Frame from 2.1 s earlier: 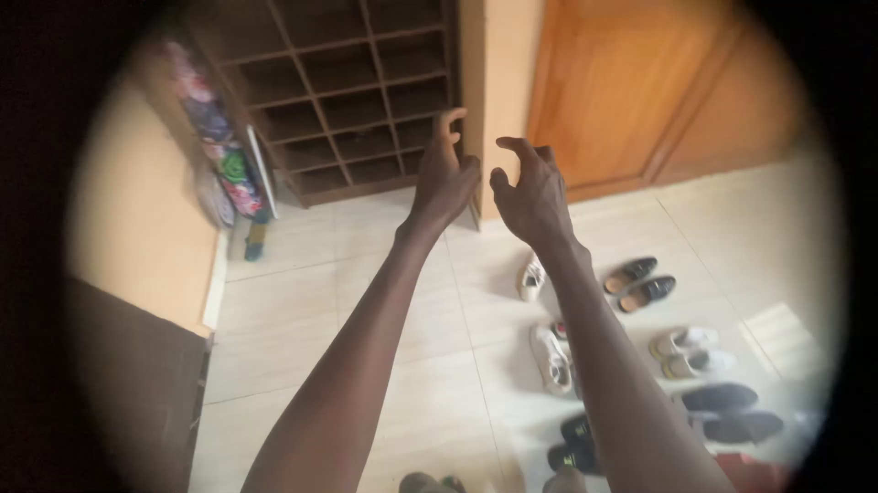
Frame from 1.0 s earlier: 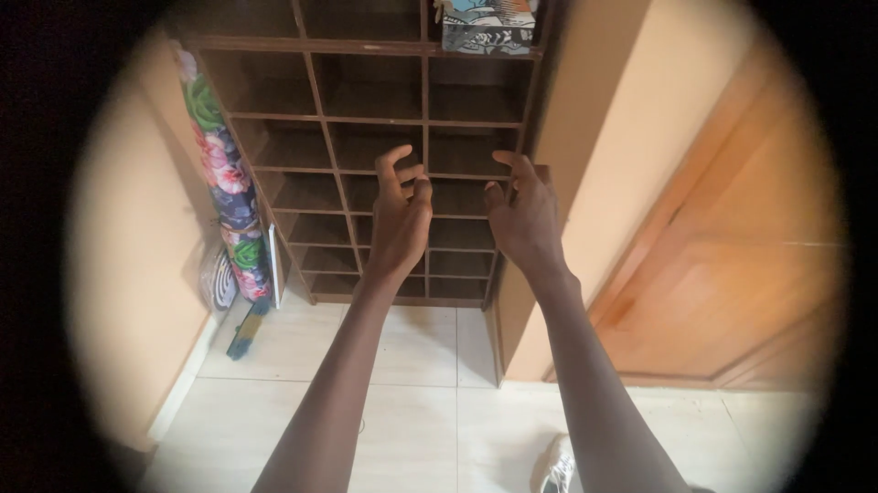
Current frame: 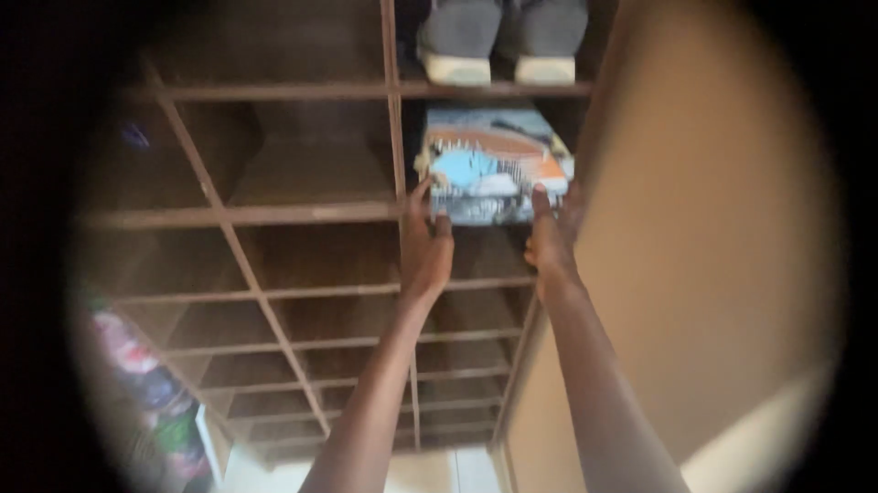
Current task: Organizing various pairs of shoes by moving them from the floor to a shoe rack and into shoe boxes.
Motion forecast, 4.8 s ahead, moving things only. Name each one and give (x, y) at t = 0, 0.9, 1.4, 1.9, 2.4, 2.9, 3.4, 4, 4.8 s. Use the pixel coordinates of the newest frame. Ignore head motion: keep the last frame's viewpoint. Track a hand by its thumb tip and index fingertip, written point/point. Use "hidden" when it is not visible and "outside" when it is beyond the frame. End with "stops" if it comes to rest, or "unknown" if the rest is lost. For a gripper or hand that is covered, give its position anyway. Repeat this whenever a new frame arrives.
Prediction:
sneaker-print cardboard shoe box: (494, 162) (533, 174) (565, 176) (561, 257) (730, 388) outside outside outside outside
left hand: (440, 211)/(430, 175) (484, 186)/(457, 177) (487, 220)/(461, 202) (521, 300)/(477, 240) (684, 446)/(630, 337) outside outside outside outside
right hand: (534, 190)/(566, 179) (594, 184)/(583, 194) (637, 248)/(625, 242) (662, 362)/(647, 332) outside outside outside unknown

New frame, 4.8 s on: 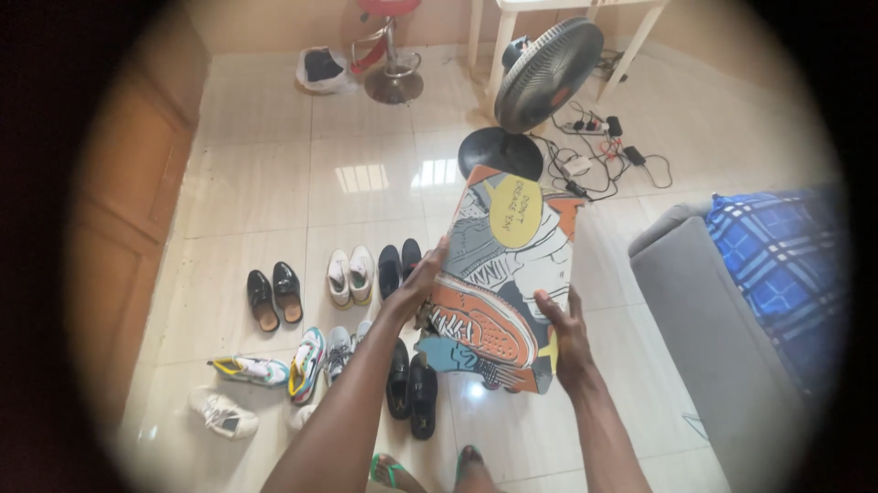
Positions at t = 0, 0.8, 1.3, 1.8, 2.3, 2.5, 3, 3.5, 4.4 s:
sneaker-print cardboard shoe box: (502, 278) (497, 271) (498, 272) (499, 279) (501, 280) (499, 275) (511, 233) (523, 237) (530, 279)
left hand: (441, 236)/(451, 239) (467, 258)/(450, 260) (470, 259)/(449, 262) (471, 266)/(449, 269) (475, 272)/(449, 267) (477, 265)/(450, 255) (541, 250)/(520, 234) (584, 256)/(570, 233) (475, 300)/(470, 271)
right hand: (538, 292)/(549, 272) (523, 282)/(543, 272) (522, 284)/(540, 276) (521, 285)/(545, 280) (522, 288)/(539, 286) (533, 278)/(540, 287) (585, 258)/(572, 267) (583, 235)/(588, 237) (620, 318)/(635, 312)

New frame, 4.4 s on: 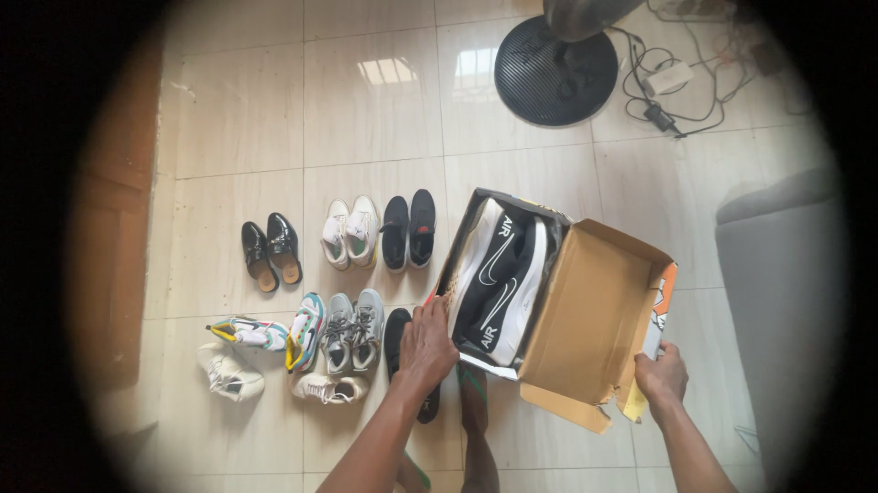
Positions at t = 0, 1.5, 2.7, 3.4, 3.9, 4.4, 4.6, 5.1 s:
sneaker-print cardboard shoe box: (528, 299) (528, 302) (540, 316) (528, 293) (528, 291) (531, 283) stops
black Nike Air sneaker: (486, 264) (486, 264) (509, 280) (520, 246) (531, 240) (440, 228) (347, 255) (237, 431)
left hand: (441, 341)/(441, 298) (455, 365)/(448, 314) (452, 333)/(442, 315) (444, 340)/(433, 290) (439, 344)/(435, 292) (397, 325)/(384, 290) (329, 332)/(314, 306) (175, 405)/(197, 397)
right hand: (641, 353)/(664, 344) (511, 252)/(520, 264) (519, 298)/(513, 307) (532, 250)/(523, 256) (554, 247)/(543, 256) (455, 255)/(461, 252) (385, 283)/(386, 271) (290, 421)/(264, 418)

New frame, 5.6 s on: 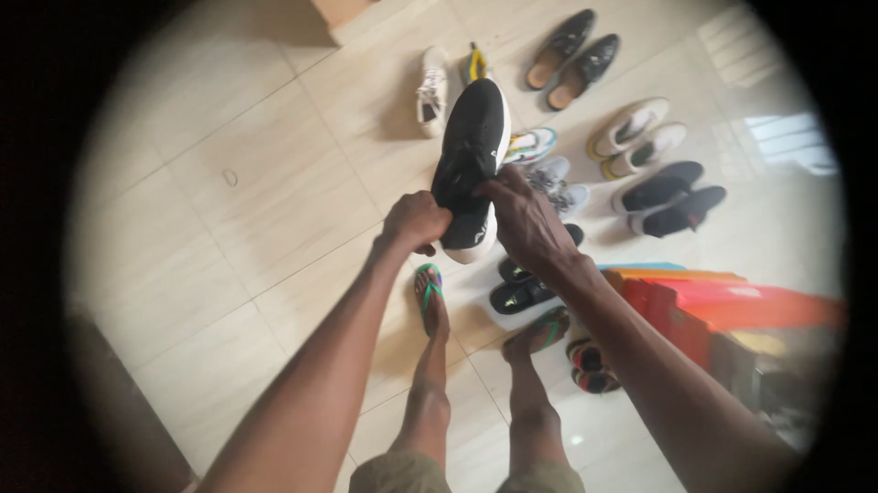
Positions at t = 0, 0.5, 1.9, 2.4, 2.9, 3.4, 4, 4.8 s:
sneaker-print cardboard shoe box: (768, 377) (768, 377) (768, 377) (768, 377) (768, 377) (664, 336) (655, 329) (643, 318)
black Nike Air sneaker: (471, 167) (417, 172) (394, 185) stops
black Nike Air sneaker: outside outside outside outside (709, 337) (699, 340) (702, 334) (686, 321)
left hand: (439, 218)/(436, 233) (412, 216)/(405, 221) (390, 214)/(387, 196) (477, 221)/(480, 197) (561, 275)/(569, 249) (581, 278)/(588, 247) (580, 284)/(593, 255) (576, 307)/(588, 266)
right hand: (502, 213)/(480, 192) (447, 216)/(452, 209) (460, 221)/(468, 212) (588, 238)/(584, 226) (618, 339)/(630, 306) (598, 331)/(608, 315) (597, 320)/(627, 295) (588, 334)/(585, 325)

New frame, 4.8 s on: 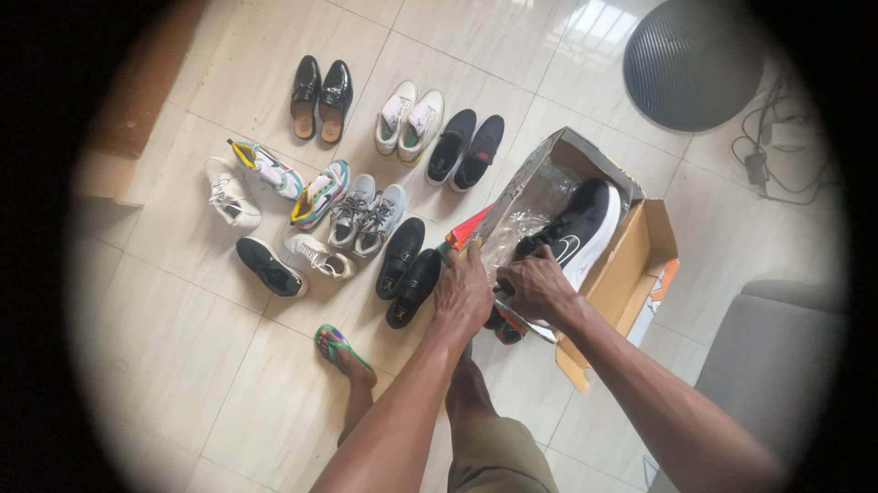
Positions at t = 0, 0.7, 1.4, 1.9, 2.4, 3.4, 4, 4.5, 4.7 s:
sneaker-print cardboard shoe box: (569, 244) (586, 244) (603, 263) (547, 293) (579, 257) (543, 245) stops
black Nike Air sneaker: (572, 240) (599, 239) (615, 247) (586, 245) (748, 297) (685, 301) (403, 316) (176, 324) (214, 329)
left hand: (485, 283)/(472, 239) (474, 277)/(464, 231) (483, 289)/(481, 248) (474, 293)/(483, 253) (478, 279)/(487, 235) (458, 257)/(436, 215) (352, 274)/(323, 241) (230, 342)/(201, 323) (227, 366)/(196, 349)
right hand: (516, 298)/(509, 291) (524, 308)/(529, 299) (540, 311)/(532, 296) (601, 219)/(598, 208) (800, 328)/(790, 309) (812, 307)/(804, 292) (448, 291)/(461, 264) (236, 339)/(234, 307) (256, 328)/(249, 302)

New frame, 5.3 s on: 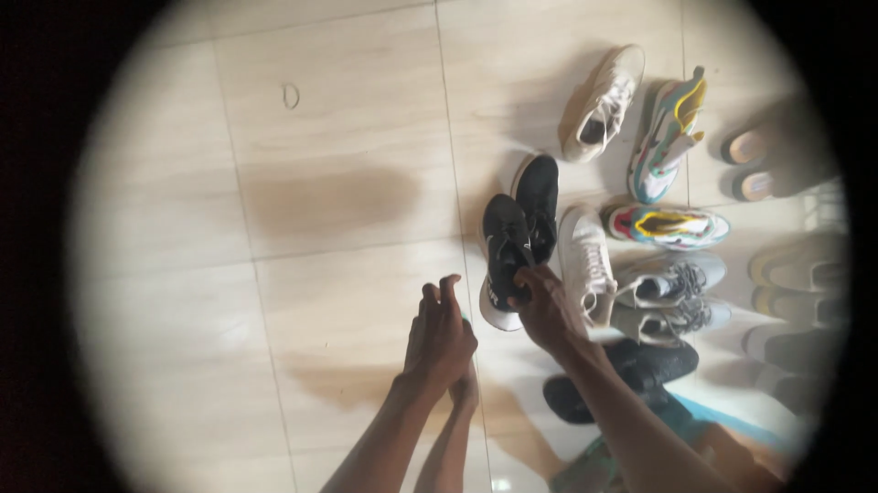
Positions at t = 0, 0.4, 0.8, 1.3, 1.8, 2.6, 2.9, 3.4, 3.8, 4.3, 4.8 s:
sneaker-print cardboard shoe box: outside outside outside outside outside outside outside (746, 491) outside outside outside
black Nike Air sneaker: (505, 260) (485, 183) (493, 177) (450, 207) stops
left hand: (462, 320)/(455, 276) (445, 263)/(440, 223) (429, 268)/(437, 229) (517, 280)/(536, 235) (658, 377)/(691, 343) outside outside outside outside outside outside
right hand: (513, 298)/(520, 276) (489, 230)/(490, 215) (508, 239)/(503, 228) (601, 280)/(610, 259) (852, 483)/(854, 461) outside outside outside outside outside outside

